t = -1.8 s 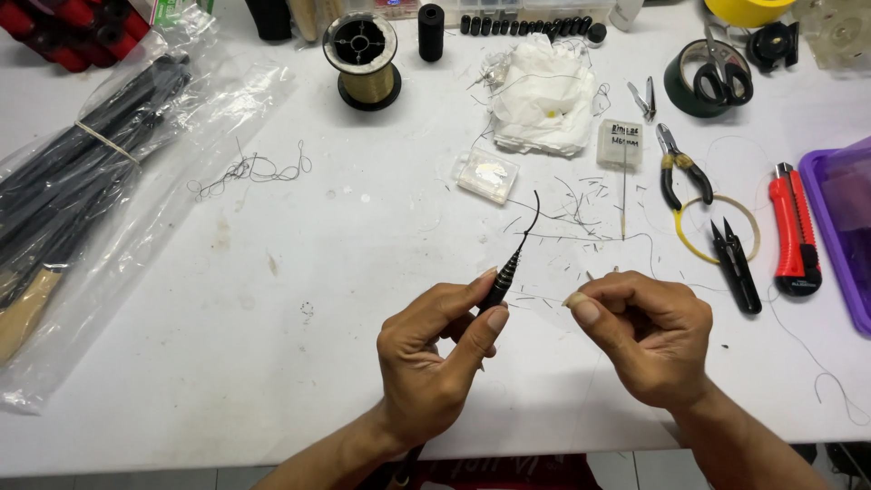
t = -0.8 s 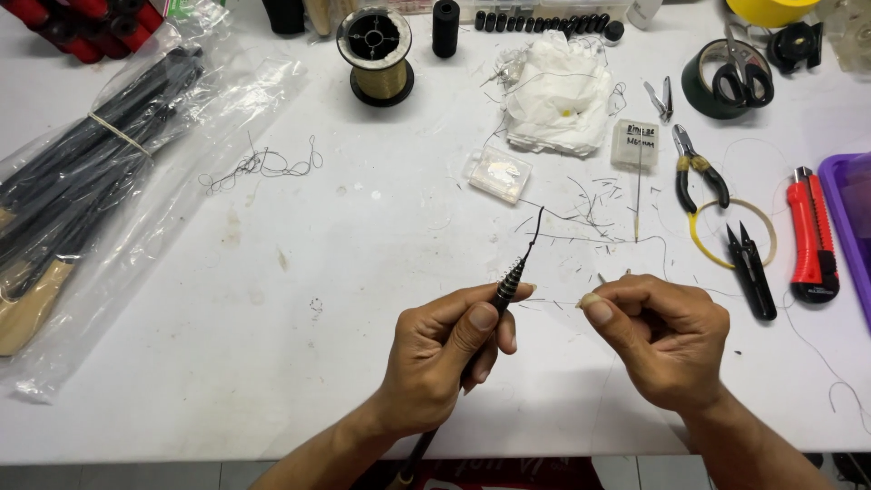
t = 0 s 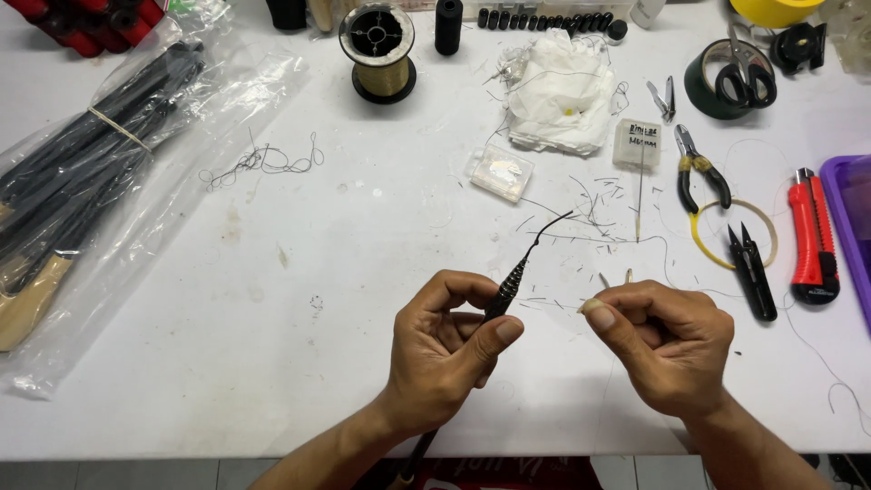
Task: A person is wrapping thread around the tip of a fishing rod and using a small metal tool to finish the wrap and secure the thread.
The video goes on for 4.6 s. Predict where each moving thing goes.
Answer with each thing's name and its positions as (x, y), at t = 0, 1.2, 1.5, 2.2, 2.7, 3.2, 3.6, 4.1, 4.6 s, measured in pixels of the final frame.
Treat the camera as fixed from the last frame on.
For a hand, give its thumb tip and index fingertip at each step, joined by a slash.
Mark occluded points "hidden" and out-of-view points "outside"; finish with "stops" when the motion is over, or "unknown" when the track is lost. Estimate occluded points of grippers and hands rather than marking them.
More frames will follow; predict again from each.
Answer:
black fishing rod with wooden handle: (483, 328) (489, 341) (489, 342) (480, 340) (486, 336) (487, 343) (486, 345) (500, 350) (500, 349)
fine strand of thread: (551, 305) (551, 311) (551, 312) (551, 315) (552, 309) (553, 315) (551, 314) (560, 319) (560, 320)
left hand: (514, 325)/(497, 303) (505, 308)/(533, 328) (508, 309)/(534, 331) (507, 316)/(527, 328) (519, 315)/(537, 309) (504, 311)/(536, 327) (510, 321)/(530, 309) (525, 329)/(546, 321) (550, 329)/(550, 325)
right hand: (596, 309)/(593, 312) (588, 315)/(586, 317) (588, 317)/(586, 320) (591, 317)/(588, 322) (592, 314)/(588, 317) (590, 318)/(587, 323) (590, 318)/(588, 323) (590, 321)/(587, 321) (581, 320)/(577, 326)

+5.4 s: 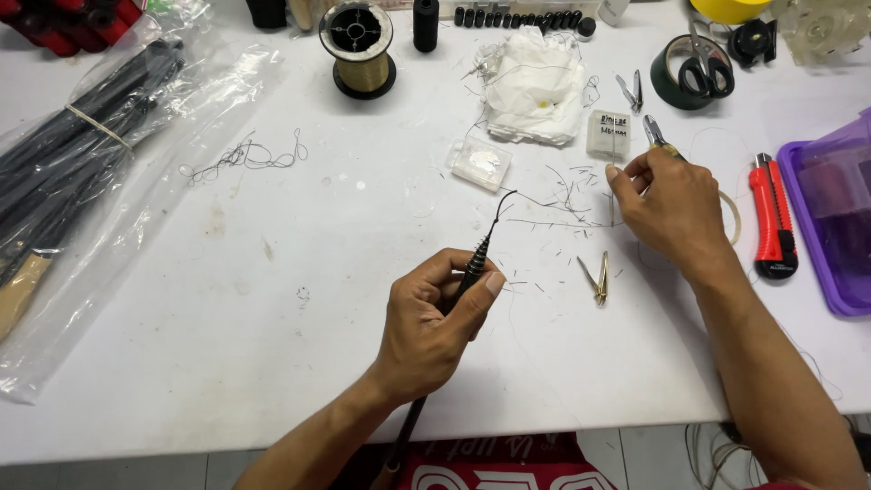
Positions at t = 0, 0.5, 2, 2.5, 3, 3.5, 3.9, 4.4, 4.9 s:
black fishing rod with wooden handle: (446, 316) (441, 313) (457, 316) (455, 316) (456, 316) (452, 313) (451, 314) (457, 311) (464, 321)
thin metal needle tool: (611, 177) (588, 179) (582, 305) (559, 308) (560, 309) (588, 291) (625, 163) (617, 178) (614, 175)
fine strand of thread: (540, 331) (539, 356) (535, 348) (533, 353) (534, 353) (533, 349) (547, 357) (551, 362) (556, 372)
left hand: (496, 278)/(495, 291) (485, 273)/(492, 276) (505, 284)/(504, 296) (502, 283)/(503, 292) (502, 284)/(503, 293) (499, 281)/(495, 296) (504, 284)/(497, 292) (509, 281)/(496, 290) (530, 293)/(521, 301)
right hand: (612, 171)/(630, 183) (585, 173)/(590, 177) (606, 311)/(619, 305) (582, 307)/(596, 305) (586, 309)/(598, 304) (623, 298)/(639, 297) (625, 175)/(631, 185) (608, 197)/(629, 199) (584, 273)/(600, 281)

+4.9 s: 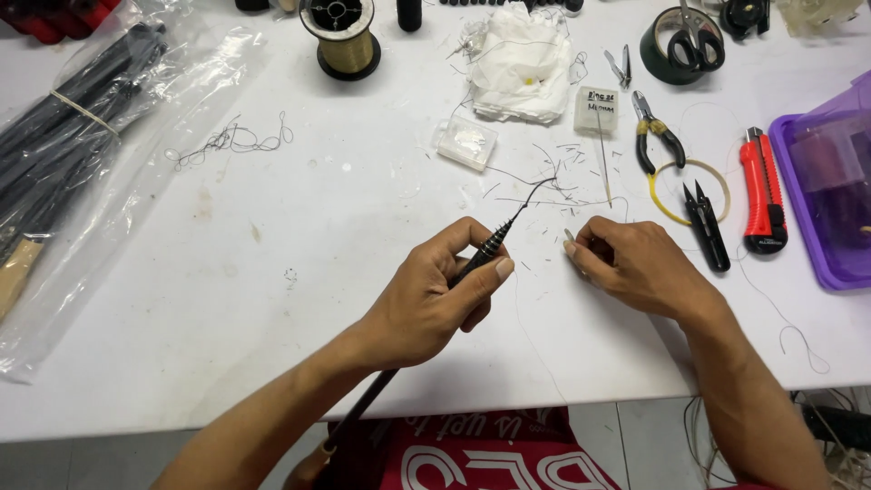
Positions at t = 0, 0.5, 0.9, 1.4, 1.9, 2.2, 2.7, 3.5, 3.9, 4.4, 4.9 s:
black fishing rod with wooden handle: (442, 295) (398, 282) (412, 267) (408, 248) (408, 248) (407, 249) (406, 253) (404, 253) (404, 246) (397, 237) (440, 283)
gold nail clipper: (577, 245) (587, 210) (580, 195) (540, 192) (536, 210) (531, 212) (521, 215) (519, 216) (524, 219) (571, 225) (577, 215)
fine strand of thread: (532, 343) (523, 345) (517, 328) (512, 325) (511, 323) (512, 324) (511, 326) (509, 325) (508, 321) (529, 292) (517, 317)
left hand: (507, 266)/(499, 275) (497, 261)/(477, 272) (507, 242)/(494, 247) (493, 226)/(485, 225) (505, 227)/(491, 216) (502, 236)/(491, 215) (497, 241)/(488, 219) (497, 243)/(489, 220) (497, 231)/(487, 209) (515, 184)/(507, 190) (506, 225)/(508, 221)
right hand: (570, 252)/(587, 259) (579, 220)/(585, 225) (585, 220)/(623, 142) (543, 220)/(568, 171) (537, 240)/(565, 195) (529, 243)/(559, 203) (521, 247)/(549, 209) (523, 245)/(545, 212) (524, 246)/(549, 210) (574, 253)/(623, 213) (578, 238)/(610, 181)

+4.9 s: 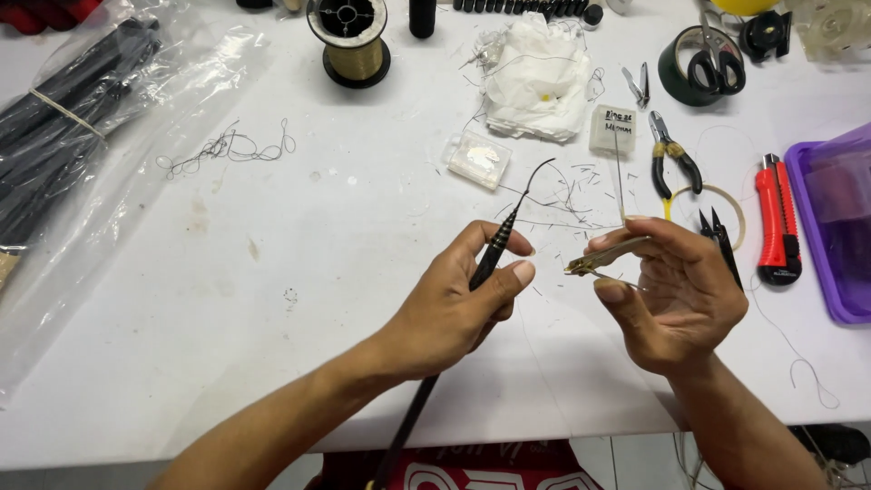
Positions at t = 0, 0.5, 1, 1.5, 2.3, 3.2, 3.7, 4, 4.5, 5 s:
black fishing rod with wooden handle: (453, 324) (464, 336) (469, 342) (469, 342) (469, 344) (445, 320) (360, 309) (282, 300) (291, 309) (338, 316)
gold nail clipper: (604, 260) (598, 281) (560, 306) (555, 311) (549, 315) (584, 287) stops
fine strand of thread: (536, 365) (542, 386) hidden hidden hidden hidden hidden hidden (540, 243) (490, 252)
left hand: (527, 266)/(527, 258) (523, 297)/(510, 278) (524, 309)/(518, 310) (525, 314)/(514, 318) (524, 317)/(511, 322) (496, 249)/(498, 249) (402, 189)/(394, 194) (324, 184)/(314, 192) (357, 210)/(334, 204) (357, 222)/(344, 238)
right hand: (602, 281)/(638, 223) (601, 309)/(662, 261) (555, 339)/(618, 317) (548, 342)/(610, 324) (545, 333)/(599, 325) (517, 288)/(497, 263) (584, 269)/(571, 300) (759, 201)/(741, 221) (735, 226)/(744, 231) (771, 198)/(771, 189)

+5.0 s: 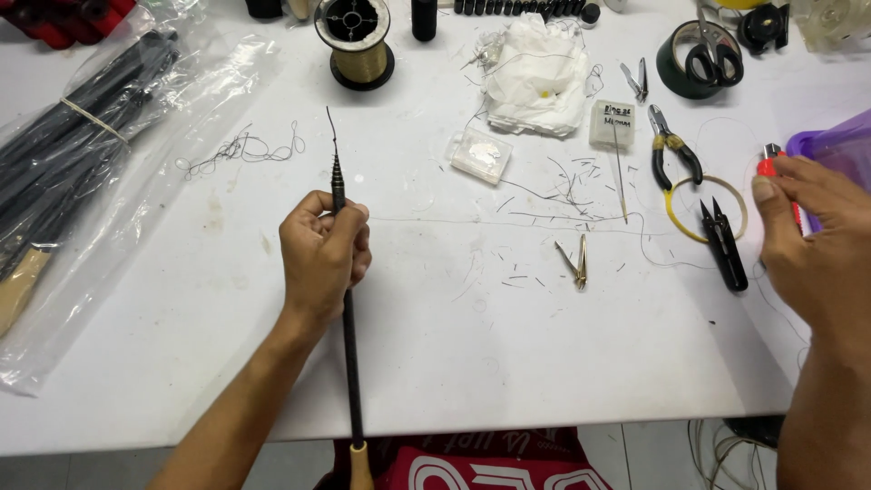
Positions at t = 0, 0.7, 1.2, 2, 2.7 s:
black fishing rod with wooden handle: (346, 299) (467, 343) (473, 347) (466, 343) (280, 254)
left hand: (363, 210)/(350, 225) (484, 291)/(515, 307) (493, 301)/(522, 306) (515, 312)/(507, 308) (359, 182)/(345, 176)
right hand: (765, 178)/(765, 170) (525, 289)/(479, 267) (524, 290)/(474, 275) (526, 286)/(481, 264) (562, 325)/(537, 300)

